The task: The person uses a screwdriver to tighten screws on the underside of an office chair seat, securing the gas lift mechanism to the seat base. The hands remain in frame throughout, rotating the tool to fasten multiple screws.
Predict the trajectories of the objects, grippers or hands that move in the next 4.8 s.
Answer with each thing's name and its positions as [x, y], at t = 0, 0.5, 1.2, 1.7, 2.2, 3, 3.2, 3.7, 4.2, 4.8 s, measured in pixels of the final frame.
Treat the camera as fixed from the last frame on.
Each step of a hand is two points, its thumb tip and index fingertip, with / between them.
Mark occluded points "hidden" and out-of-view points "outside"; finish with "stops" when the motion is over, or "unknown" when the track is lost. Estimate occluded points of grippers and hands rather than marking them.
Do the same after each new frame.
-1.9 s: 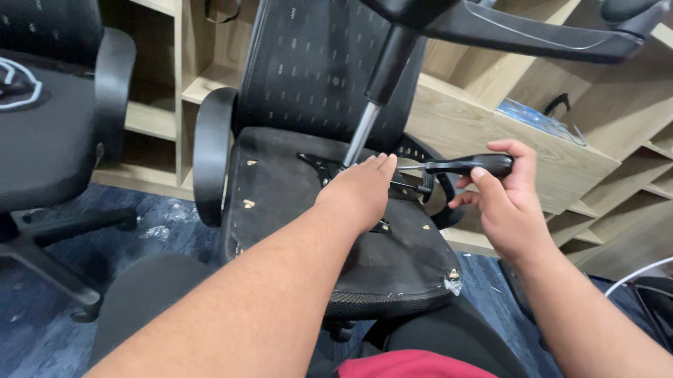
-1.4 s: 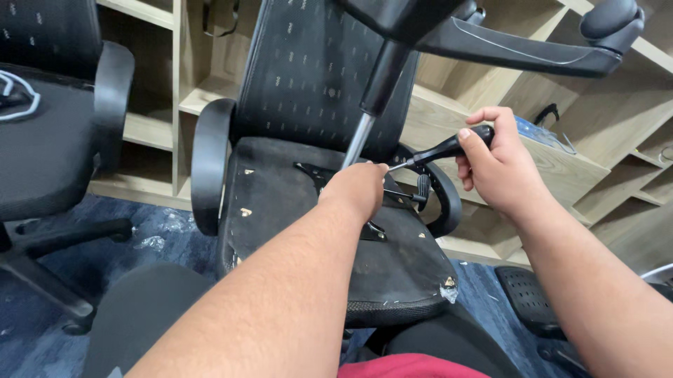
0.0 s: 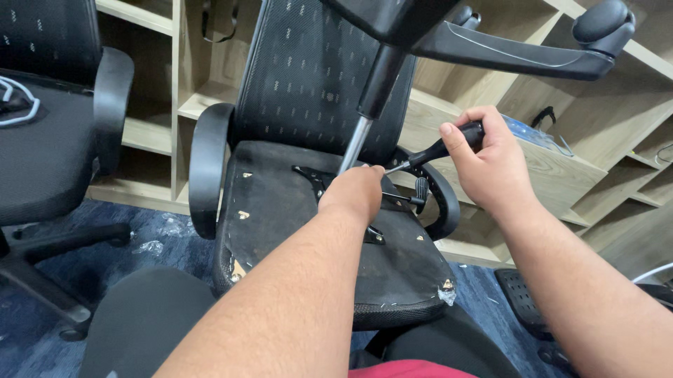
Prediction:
right hand: [447, 134]/[460, 124] [455, 133]/[464, 126] [457, 130]/[464, 129] [450, 132]/[457, 130] [448, 128]/[458, 119] [449, 129]/[453, 131] [453, 132]/[459, 117] [454, 136]/[459, 118] [456, 122]/[456, 128] [461, 131]/[463, 123]

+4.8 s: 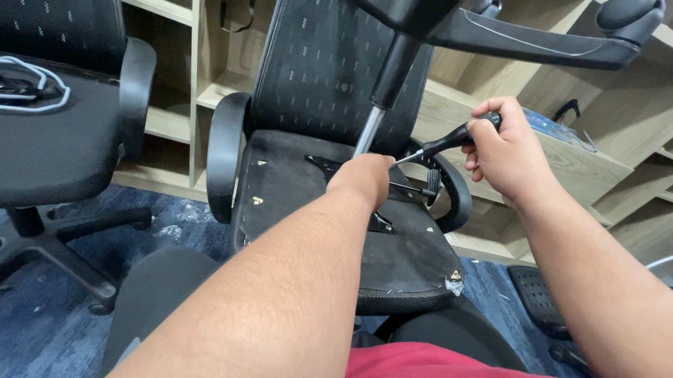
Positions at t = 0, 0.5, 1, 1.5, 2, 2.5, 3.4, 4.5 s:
left hand: [372, 182]/[390, 163] [374, 180]/[389, 170] [372, 182]/[389, 163] [385, 173]/[389, 162] [357, 185]/[386, 177] [370, 188]/[392, 171] [368, 188]/[385, 178] [373, 185]/[394, 175]
right hand: [472, 121]/[474, 113] [469, 135]/[475, 121] [466, 133]/[476, 119] [461, 120]/[469, 119] [463, 123]/[470, 118] [466, 121]/[473, 115] [465, 126]/[471, 120] [476, 137]/[475, 131]

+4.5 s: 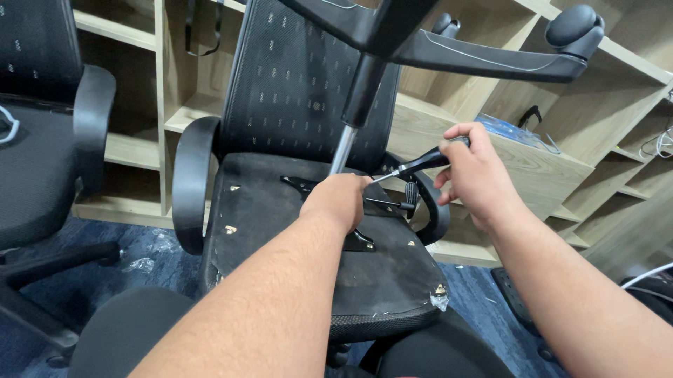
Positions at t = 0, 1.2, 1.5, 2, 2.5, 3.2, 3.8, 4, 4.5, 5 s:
right hand: [447, 146]/[446, 140] [431, 133]/[436, 130] [432, 128]/[437, 131] [438, 131]/[437, 138] [437, 139]/[445, 138] [442, 142]/[446, 130] [445, 143]/[444, 137] [440, 143]/[443, 134] [434, 144]/[437, 134] [440, 142]/[444, 131]

